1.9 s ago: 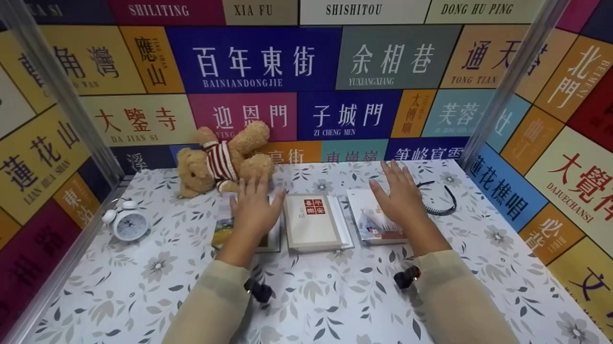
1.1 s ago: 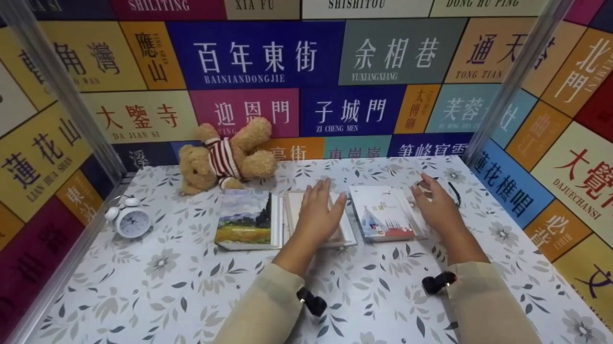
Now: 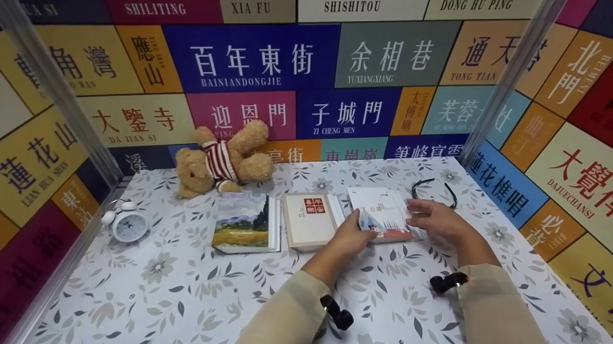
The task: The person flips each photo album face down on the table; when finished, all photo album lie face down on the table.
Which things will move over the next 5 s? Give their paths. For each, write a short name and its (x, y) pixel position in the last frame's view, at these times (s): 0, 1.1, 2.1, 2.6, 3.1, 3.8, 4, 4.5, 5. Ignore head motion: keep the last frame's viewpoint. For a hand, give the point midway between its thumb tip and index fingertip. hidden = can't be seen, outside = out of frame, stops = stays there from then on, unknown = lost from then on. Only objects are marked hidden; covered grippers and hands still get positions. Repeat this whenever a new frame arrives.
white and blue illustrated photo album: (382, 214) (379, 209) (373, 205) (370, 203) (380, 203) (383, 205) (384, 209) (381, 216) (381, 218)
left hand: (372, 215) (369, 204) (369, 191) (374, 190) (383, 201) (387, 221) (388, 226) (385, 223) (381, 216)
right hand: (411, 206) (400, 212) (378, 198) (383, 185) (397, 182) (406, 184) (410, 188) (412, 201) (411, 204)

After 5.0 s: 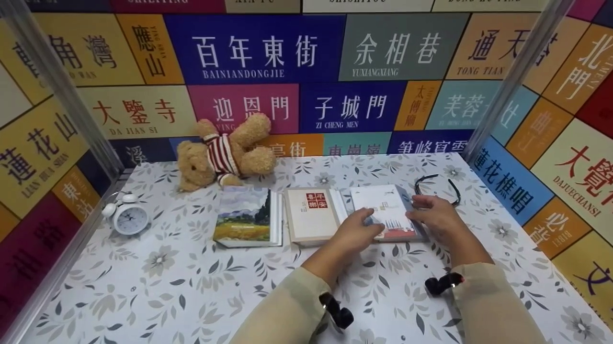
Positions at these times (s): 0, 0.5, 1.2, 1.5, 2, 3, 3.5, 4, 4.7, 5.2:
beige photo album with red seal: (315, 216) (315, 216) (315, 216) (315, 216) (319, 215) (315, 210) (311, 204) (310, 203) (318, 203) (323, 205)
left hand: (384, 212) (359, 193) (310, 185) (300, 190) (300, 196) (301, 187) (306, 179) (311, 179) (314, 185) (319, 202)
right hand: (414, 200) (391, 183) (341, 181) (331, 186) (327, 200) (316, 200) (314, 186) (318, 179) (332, 181) (339, 179)

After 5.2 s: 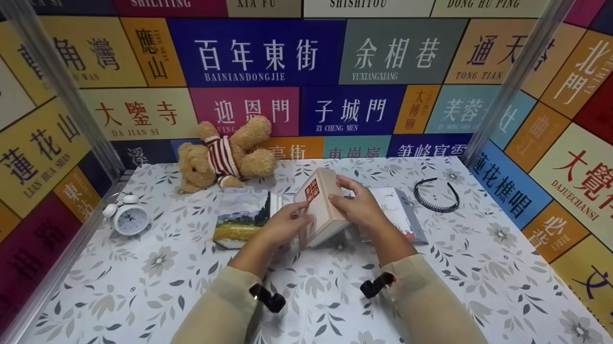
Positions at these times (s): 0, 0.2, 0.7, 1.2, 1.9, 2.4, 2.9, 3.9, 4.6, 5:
landscape painting photo album: (247, 218) (247, 218) (247, 218) (247, 218) (247, 218) (247, 218) (246, 218) (251, 208) (256, 204) (259, 206)
left hand: (318, 204) (317, 209) (315, 210) (311, 202) (250, 181) (228, 191) (232, 201) (242, 181) (258, 180) (256, 193)
right hand: (339, 182) (340, 189) (344, 197) (337, 196) (286, 190) (270, 194) (266, 203) (263, 193) (270, 182) (278, 183)

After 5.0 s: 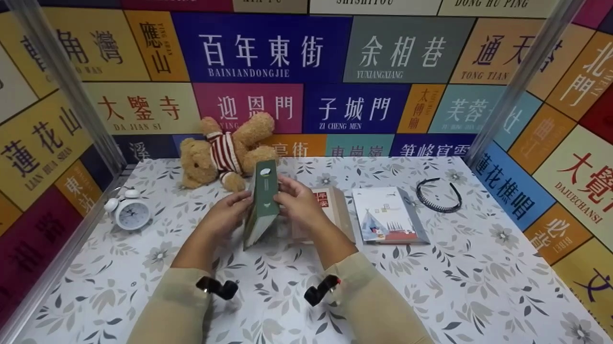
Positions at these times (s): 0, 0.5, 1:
landscape painting photo album: (262, 204) (256, 209) (249, 213)
left hand: (258, 190) (251, 198) (243, 200)
right hand: (281, 181) (281, 196) (281, 203)

